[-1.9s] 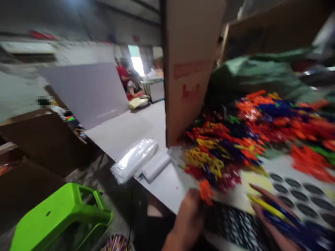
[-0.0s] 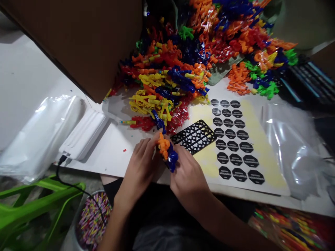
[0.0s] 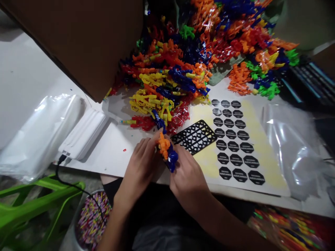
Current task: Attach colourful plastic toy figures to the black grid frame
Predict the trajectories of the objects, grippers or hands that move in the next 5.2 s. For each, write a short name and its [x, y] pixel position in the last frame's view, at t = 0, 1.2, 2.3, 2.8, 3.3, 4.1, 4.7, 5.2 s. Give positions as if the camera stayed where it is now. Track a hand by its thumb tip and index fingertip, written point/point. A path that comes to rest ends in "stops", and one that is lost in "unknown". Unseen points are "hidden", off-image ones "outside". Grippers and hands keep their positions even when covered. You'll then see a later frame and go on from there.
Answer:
black grid frame: [194, 139] [202, 139] [197, 149] [193, 146] [190, 143] [183, 162] [199, 140] [190, 133]
orange toy figure: [164, 145] [159, 145] [166, 143] [164, 144] [162, 145] [159, 151] [161, 149] [163, 147]
blue toy figure: [172, 159] [165, 156] [172, 162] hidden hidden hidden hidden hidden
blue toy figure: [159, 121] [158, 119] [194, 139] [199, 151] [175, 171] [168, 180] [170, 172] [169, 169]
yellow toy figure: hidden hidden [166, 113] [166, 113] [166, 113] [169, 116] [180, 138] [177, 142]
left hand: [159, 156]/[165, 133] [140, 150]/[145, 136] [172, 173]/[181, 143] unknown
right hand: [173, 165]/[162, 150] [165, 127]/[165, 118] [197, 144]/[197, 145] [178, 161]/[174, 151] [176, 171]/[168, 152] [180, 129]/[176, 126] [174, 150]/[167, 139] [173, 152]/[164, 150]

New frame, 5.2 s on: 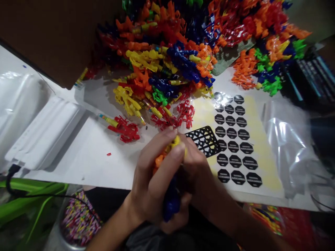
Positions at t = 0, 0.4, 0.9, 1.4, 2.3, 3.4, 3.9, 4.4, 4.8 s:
black grid frame: [199, 143] [220, 164] [198, 175] [211, 177] [198, 184] [232, 188] [221, 174] [197, 153] [193, 154]
orange toy figure: [160, 161] hidden hidden hidden hidden [151, 185] [151, 166] [148, 150] [150, 146]
blue toy figure: hidden hidden hidden hidden hidden hidden [158, 194] [154, 171] [153, 167]
blue toy figure: [171, 200] [168, 201] [166, 197] [168, 205] [163, 206] [160, 240] [164, 223] [159, 188] [158, 189]
yellow toy figure: [175, 145] [164, 142] [176, 159] [179, 166] [175, 167] [175, 166] [169, 162] [163, 146] [163, 145]
small red toy piece: [185, 113] [185, 113] [185, 114] [177, 113] [223, 77] stops
red toy figure: [163, 119] [163, 119] [163, 119] [163, 119] [162, 119] [166, 178] [187, 142] [177, 153] [166, 162]
left hand: [189, 196]/[176, 145] [185, 191]/[171, 143] [177, 183]/[176, 153] [186, 199]/[176, 154] [179, 197]/[175, 159] unknown
right hand: [169, 156]/[158, 154] [174, 157]/[161, 144] [186, 126]/[184, 113] [184, 120]/[183, 111] [180, 122]/[166, 110] [177, 175]/[169, 151] [174, 162]/[170, 160] [172, 163]/[158, 146] [161, 166]/[156, 141]

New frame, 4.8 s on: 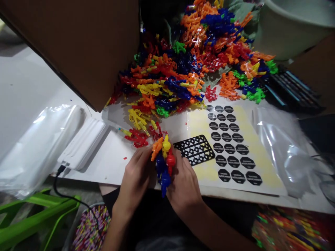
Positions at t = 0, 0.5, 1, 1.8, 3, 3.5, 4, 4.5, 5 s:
black grid frame: [191, 152] [179, 158] [185, 156] [183, 156] [195, 154] [190, 161] [191, 160] [190, 159] [190, 155]
orange toy figure: [157, 148] [155, 146] [154, 150] [155, 151] [161, 155] [159, 152] [158, 152] stops
yellow toy figure: [166, 146] [163, 143] [163, 147] [164, 149] [169, 152] [168, 149] [166, 149] stops
red toy figure: [155, 131] [156, 129] [175, 117] [198, 150] hidden [177, 176] [176, 177] [175, 177] [174, 179]
yellow toy figure: [138, 119] [138, 119] [138, 119] [138, 119] [138, 119] [138, 119] [151, 120] [179, 131] [213, 164]
left hand: [153, 162]/[158, 145] [150, 162]/[157, 148] [154, 165]/[160, 147] [155, 165]/[162, 148] [158, 164]/[163, 145] [158, 167]/[166, 152] [159, 166]/[166, 154] [158, 166]/[165, 157] [157, 167]/[163, 160]
right hand: [167, 166]/[161, 145] [182, 141]/[154, 129] [183, 124]/[179, 123] [181, 162]/[186, 163] unknown

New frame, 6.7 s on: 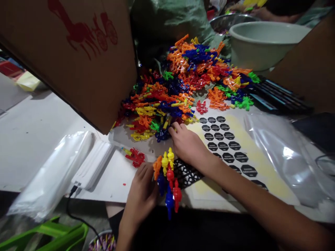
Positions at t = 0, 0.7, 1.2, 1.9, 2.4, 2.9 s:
black grid frame: [184, 172] [186, 172] [188, 173] [198, 162] [190, 174] [190, 174]
blue toy figure: [162, 183] [162, 185] [161, 188] [161, 191] [160, 185] [160, 185]
blue toy figure: [170, 202] [170, 204] [170, 210] [170, 215] [167, 205] [167, 205]
red toy figure: [170, 177] [171, 176] [170, 181] [171, 185] [170, 178] [170, 178]
red toy figure: [177, 195] [178, 196] [178, 202] [179, 208] [175, 198] [175, 198]
red toy figure: hidden [170, 129] [177, 141] [186, 182] [230, 168] [249, 229]
blue toy figure: [163, 134] [163, 149] stops
left hand: [158, 183]/[164, 175] [159, 181]/[165, 166] [158, 185]/[165, 170] [163, 185]/[168, 167] [155, 189]/[155, 164] unknown
right hand: [176, 140]/[170, 135] [174, 135]/[176, 130] [188, 143]/[183, 141] [191, 185]/[177, 167] [207, 166]/[202, 164] [227, 229]/[197, 214]

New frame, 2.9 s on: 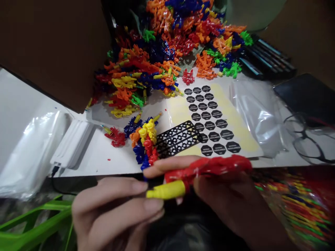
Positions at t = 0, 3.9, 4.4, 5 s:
black grid frame: [175, 140] hidden [131, 149] [120, 144]
blue toy figure: [141, 121] [141, 121] [152, 118] [144, 163]

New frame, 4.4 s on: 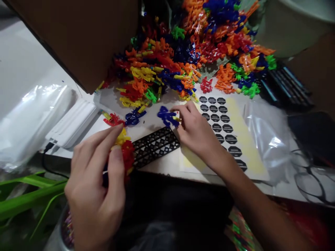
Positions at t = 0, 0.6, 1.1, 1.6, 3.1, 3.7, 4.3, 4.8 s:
black grid frame: [153, 147] [148, 141] [134, 135] [132, 139] [172, 136] [164, 125] [164, 129] [158, 140]
blue toy figure: [168, 117] [151, 163] [155, 153] [144, 175] hidden hidden hidden hidden
blue toy figure: [134, 116] [134, 116] [134, 116] [134, 116] [157, 137] [157, 131] [149, 136] [142, 124]
left hand: [118, 153]/[127, 129] [112, 140]/[134, 129] [115, 144]/[135, 128] [119, 146]/[135, 128] [130, 142]/[137, 119] [135, 141]/[141, 116] [136, 142]/[141, 116] [137, 140]/[144, 115]
right hand: [179, 124]/[169, 113] [147, 165]/[138, 145] [143, 165]/[139, 149] [142, 171]/[136, 148] [148, 140]/[141, 130] [150, 135]/[145, 127] [150, 143]/[137, 132] [157, 107]/[155, 104]

